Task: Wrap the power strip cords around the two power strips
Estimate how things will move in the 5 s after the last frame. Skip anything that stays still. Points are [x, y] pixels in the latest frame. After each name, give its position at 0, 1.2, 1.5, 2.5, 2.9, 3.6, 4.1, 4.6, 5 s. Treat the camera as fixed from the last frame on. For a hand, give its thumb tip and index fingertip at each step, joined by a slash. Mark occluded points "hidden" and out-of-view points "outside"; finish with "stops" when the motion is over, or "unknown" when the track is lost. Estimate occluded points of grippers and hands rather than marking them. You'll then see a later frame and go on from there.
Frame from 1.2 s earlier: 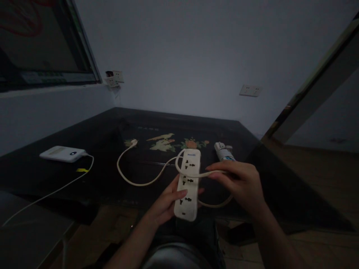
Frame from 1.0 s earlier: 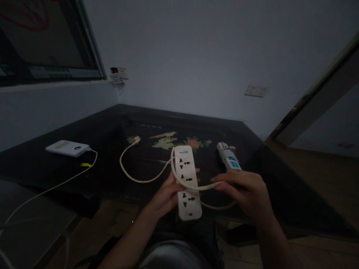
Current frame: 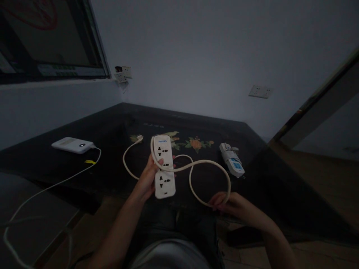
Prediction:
white Philips power strip with cord: [164, 166] [177, 174] [179, 174] [136, 161] [141, 162] [157, 158] [160, 160] [183, 168] [184, 175]
left hand: [166, 160]/[162, 150] [178, 159]/[182, 157] [175, 158]/[187, 162] [134, 153]/[141, 148] [138, 155]/[143, 150] [154, 149]/[160, 147] [158, 150]/[161, 148] [182, 161]/[175, 146] [180, 166]/[177, 153]
right hand: [218, 204]/[214, 208] outside [217, 54]/[206, 57] [252, 192]/[243, 184] [213, 166]/[212, 160] [207, 134]/[210, 132] [200, 136]/[201, 136] [183, 196]/[182, 191] [181, 195]/[175, 188]

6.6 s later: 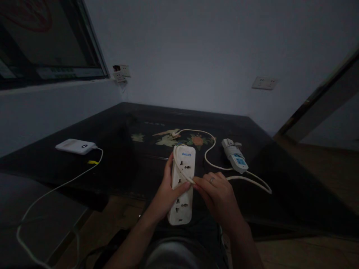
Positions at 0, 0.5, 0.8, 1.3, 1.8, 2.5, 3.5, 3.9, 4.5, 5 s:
white Philips power strip with cord: [182, 185] [182, 184] [182, 184] [178, 188] [177, 185] [183, 179] [174, 183] [172, 186] [170, 195] [167, 206]
left hand: [190, 181]/[173, 155] [190, 183]/[171, 153] [190, 182]/[175, 152] [183, 182]/[167, 153] [183, 181]/[165, 152] [174, 156]/[192, 164] [164, 155]/[187, 165] [162, 158]/[185, 169] [156, 161]/[184, 180] [157, 165]/[177, 208]
right hand: [195, 183]/[192, 183] [192, 189]/[189, 189] [192, 189]/[190, 189] [198, 181]/[201, 186] [202, 172]/[205, 176] [199, 178]/[195, 177] [197, 166]/[205, 165] [195, 166]/[205, 167] [192, 174]/[198, 184] [208, 181]/[212, 185]

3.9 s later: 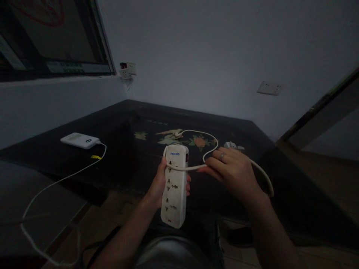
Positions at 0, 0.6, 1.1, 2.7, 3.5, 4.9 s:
white Philips power strip with cord: [175, 185] [174, 195] [170, 205] [187, 190] [186, 190] [177, 185]
left hand: [166, 157]/[188, 170] [161, 160]/[188, 181] [162, 164]/[180, 208] [192, 172]/[194, 175] [189, 180]/[191, 173] [181, 182]/[183, 179]
right hand: [200, 167]/[208, 168] [197, 175]/[201, 185] [211, 183]/[214, 188] [178, 170]/[180, 170] [188, 173]/[178, 169] [199, 184]/[199, 192]

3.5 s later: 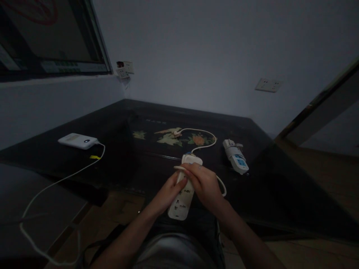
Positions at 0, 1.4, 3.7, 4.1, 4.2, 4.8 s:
white Philips power strip with cord: [185, 188] [176, 182] [176, 211] [171, 199] [170, 192] [162, 166]
left hand: [188, 177]/[190, 170] [180, 180]/[183, 176] [159, 218]/[176, 206] [171, 205]/[174, 201] [171, 195]/[176, 191] [167, 167]/[167, 162]
right hand: [186, 170]/[177, 167] [198, 181]/[198, 189] unknown

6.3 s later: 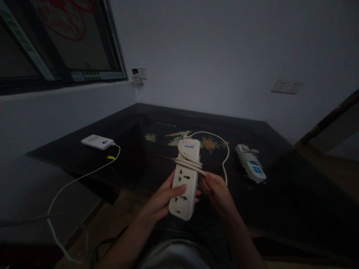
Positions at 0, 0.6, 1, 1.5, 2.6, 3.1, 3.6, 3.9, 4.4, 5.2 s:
white Philips power strip with cord: [186, 178] [186, 182] [183, 180] [178, 179] hidden [198, 191] [170, 152] [163, 145] [160, 143] [175, 158]
left hand: [188, 188]/[187, 170] [185, 193]/[185, 184] [175, 195]/[182, 186] [165, 196]/[180, 191] unknown
right hand: [204, 174]/[195, 178] [205, 177]/[198, 182] [213, 190]/[208, 200] [218, 195]/[213, 203] unknown

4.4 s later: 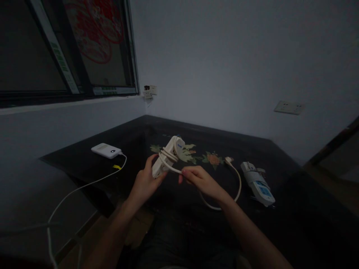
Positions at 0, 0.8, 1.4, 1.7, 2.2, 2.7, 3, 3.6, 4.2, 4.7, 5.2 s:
white Philips power strip with cord: [168, 157] [181, 173] [182, 177] [183, 178] [184, 182] [182, 185] [175, 186] [174, 192] [202, 222] [181, 182] [172, 159]
left hand: [165, 172]/[158, 155] [181, 187]/[170, 162] [185, 193]/[181, 175] [186, 196]/[181, 175] [188, 195]/[183, 183] [182, 200]/[183, 186] [166, 203]/[178, 193] [162, 214]/[175, 208] [186, 247]/[197, 208] [179, 191]/[176, 170] [171, 171]/[163, 150]
right hand: [182, 169]/[180, 184] [195, 174]/[196, 186] [194, 185]/[194, 197] [195, 187]/[194, 198] [198, 181]/[199, 193] [198, 182]/[200, 194] [213, 188]/[205, 203] [205, 181]/[201, 185] [188, 176]/[188, 177] [181, 164]/[180, 165] [179, 179]/[180, 184]

